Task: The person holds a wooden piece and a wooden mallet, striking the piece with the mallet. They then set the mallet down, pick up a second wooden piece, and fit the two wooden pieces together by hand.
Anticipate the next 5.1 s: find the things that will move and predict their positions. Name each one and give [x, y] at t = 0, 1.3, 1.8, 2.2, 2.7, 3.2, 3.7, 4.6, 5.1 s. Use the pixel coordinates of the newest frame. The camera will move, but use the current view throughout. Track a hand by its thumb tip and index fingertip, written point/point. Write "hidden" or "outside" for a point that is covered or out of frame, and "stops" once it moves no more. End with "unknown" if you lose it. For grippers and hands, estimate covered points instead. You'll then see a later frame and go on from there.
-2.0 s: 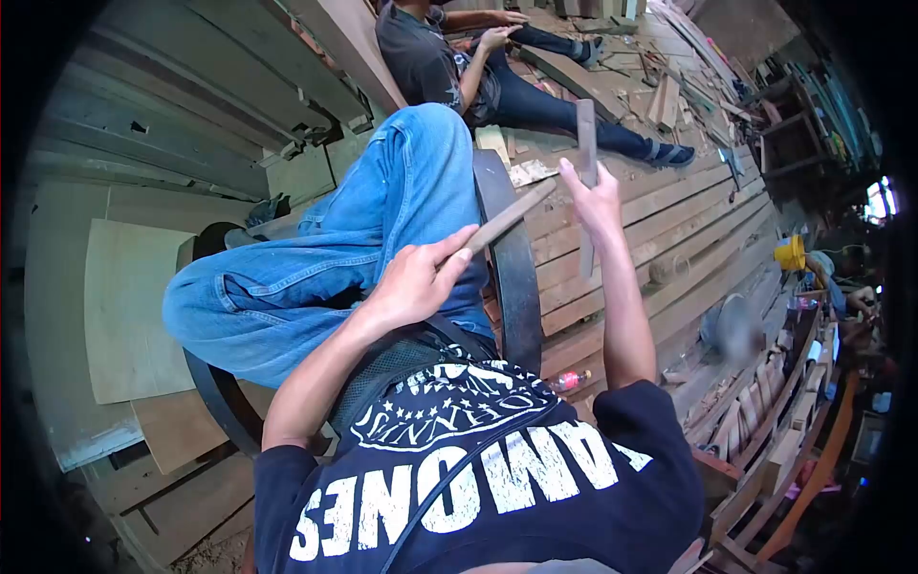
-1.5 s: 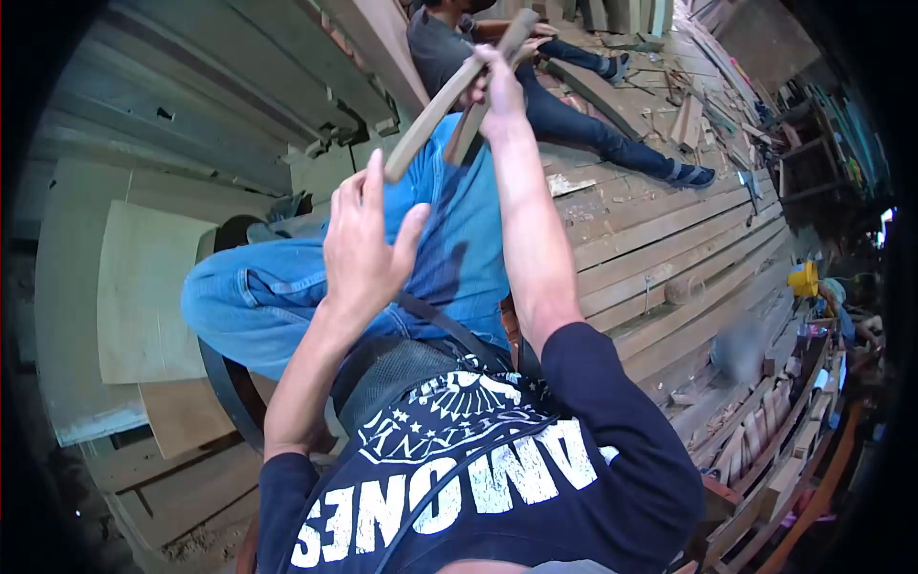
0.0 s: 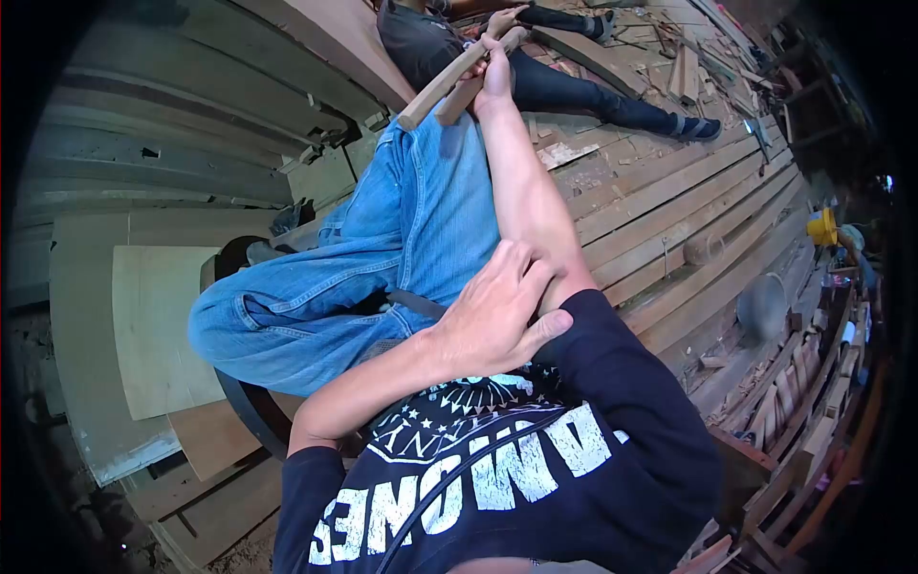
left hand: [576, 315]/[552, 281] [557, 319]/[542, 275] [557, 325]/[540, 300] [555, 335]/[536, 318] [549, 323]/[532, 312] [351, 172]/[347, 192] [354, 188]/[341, 207] stops

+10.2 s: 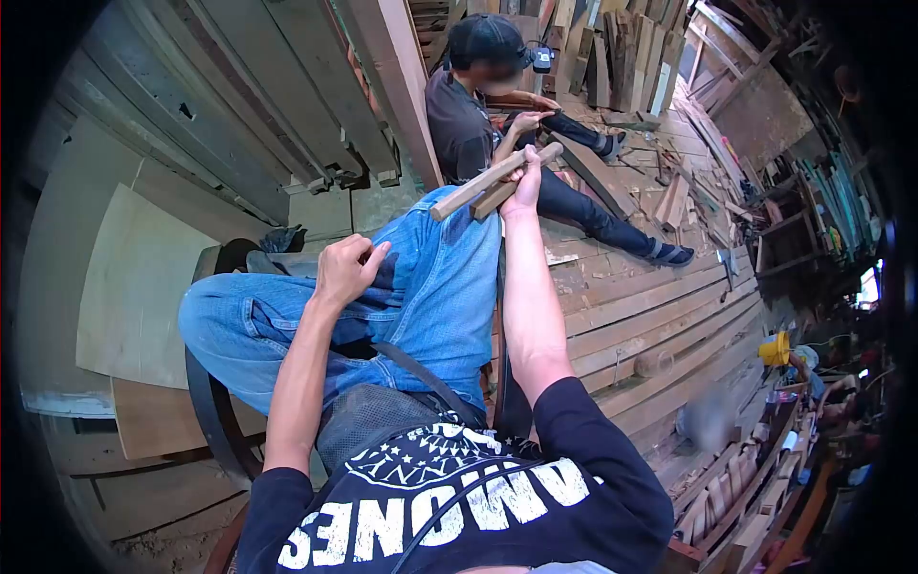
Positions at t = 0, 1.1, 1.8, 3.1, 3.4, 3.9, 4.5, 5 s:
light wooden stick: [478, 185] [477, 191] [372, 298] [385, 269] [381, 284] [385, 280] [387, 278] [385, 285]
dark flat wooden bar: [516, 181] [515, 176] [409, 236] [418, 260] [415, 270] [395, 278] [386, 300] [382, 300]
left hand: [387, 248]/[368, 257] [388, 246]/[372, 253] [408, 257]/[390, 265] [409, 280]/[393, 266] [414, 301]/[397, 285] [402, 311]/[397, 285] [395, 319]/[390, 290] [395, 327]/[392, 299]
right hand: [532, 145]/[526, 156] [526, 137]/[520, 156] [376, 228]/[390, 239] [385, 259]/[398, 251] [380, 282]/[398, 268] [375, 300]/[388, 278] [381, 319]/[397, 303] [383, 322]/[401, 306]

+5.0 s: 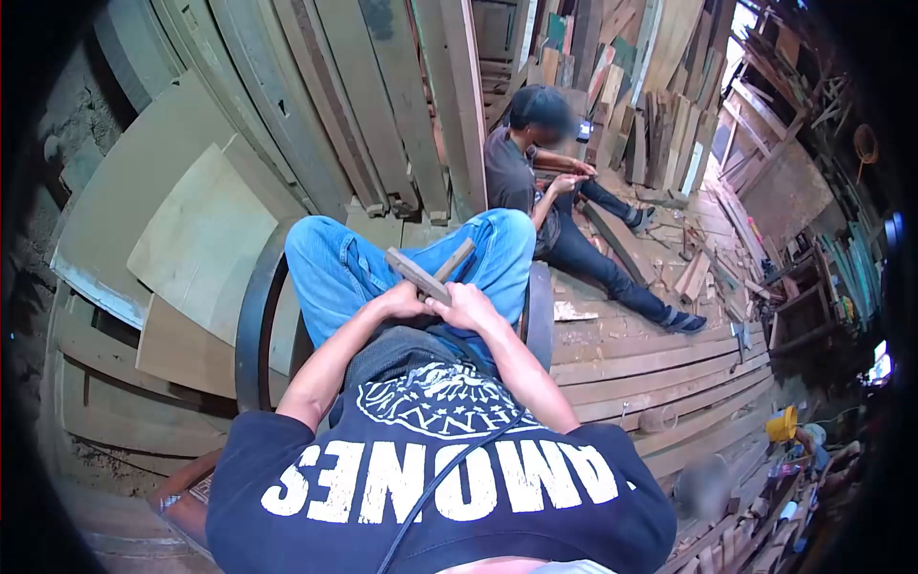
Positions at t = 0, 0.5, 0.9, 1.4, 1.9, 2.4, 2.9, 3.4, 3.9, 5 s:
light wooden stick: [435, 280] [427, 278] [424, 257] [417, 253] [440, 263] [455, 265] [511, 276] [505, 324] stops
dark flat wooden bar: [432, 287] [427, 290] [429, 276] [464, 255] [497, 236] [522, 233] [565, 260] [562, 336] [565, 335] [576, 339]
left hand: [436, 314]/[436, 295] [430, 306]/[428, 294] [421, 289]/[413, 279] [416, 276]/[412, 256] [430, 292]/[432, 259] [440, 299]/[444, 266] [491, 300]/[501, 271] [496, 335]/[516, 308] [495, 334]/[511, 312] [491, 332]/[481, 315]
right hand: [429, 302]/[445, 297] [422, 314]/[437, 302] [423, 302]/[431, 286] [451, 271]/[461, 266] [479, 252]/[481, 254] [495, 246]/[497, 253] [540, 267]/[546, 260] [564, 352]/[569, 319] [565, 349]/[568, 316] [580, 359]/[577, 323]

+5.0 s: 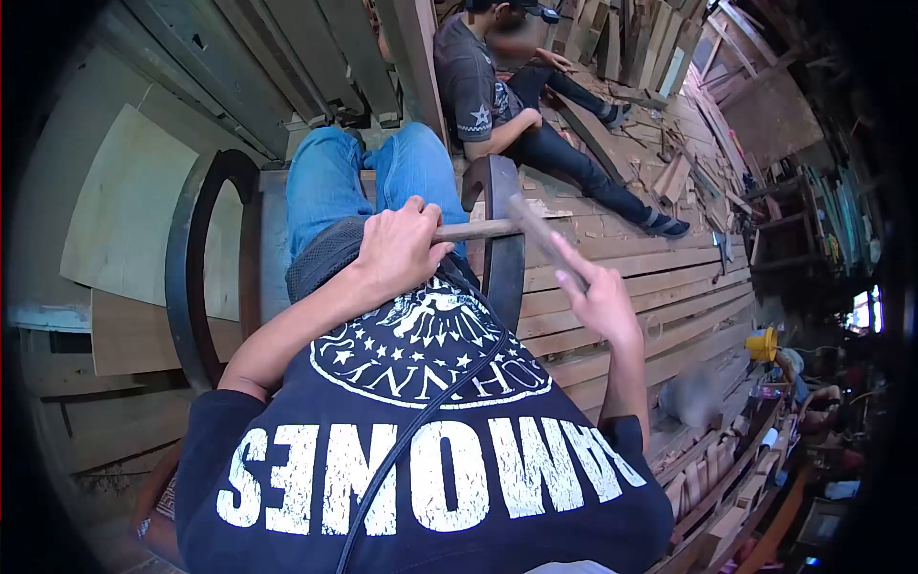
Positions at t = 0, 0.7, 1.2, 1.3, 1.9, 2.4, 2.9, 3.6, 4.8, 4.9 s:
dark flat wooden bar: [554, 251] [563, 245] [553, 204] [557, 201] [572, 177] [540, 214] [535, 225] [539, 241] [543, 249] [544, 248]
left hand: [444, 247]/[429, 226] [447, 242]/[428, 232] [444, 243]/[427, 228] [441, 242]/[425, 225] [440, 244]/[440, 219] [442, 244]/[442, 220] [444, 244]/[449, 219] [437, 244]/[455, 222] [447, 245]/[436, 228] [448, 249]/[437, 232]
right hand: [560, 275]/[554, 231] [567, 273]/[566, 226] [563, 225]/[566, 187] [564, 233]/[564, 197] [568, 211]/[588, 164] [545, 251]/[549, 201] [539, 259]/[542, 211] [547, 275]/[547, 224] [551, 283]/[555, 231] [553, 283]/[555, 231]

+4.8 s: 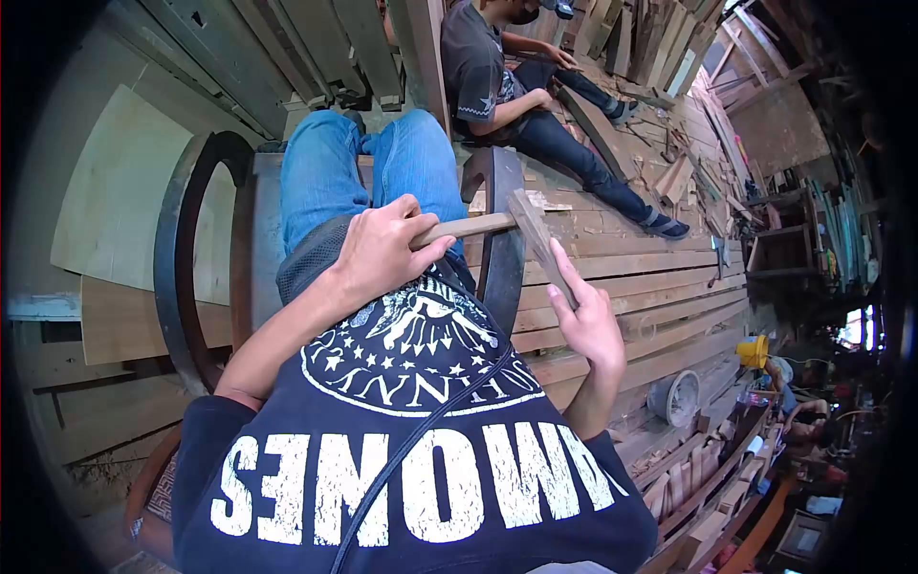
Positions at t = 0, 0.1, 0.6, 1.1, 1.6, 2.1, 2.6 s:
dark flat wooden bar: [545, 251] [546, 250] [539, 235] [533, 231] stops
right hand: [551, 286]/[558, 234] [552, 286]/[559, 234] [544, 271]/[549, 218] [540, 268]/[544, 219] stops

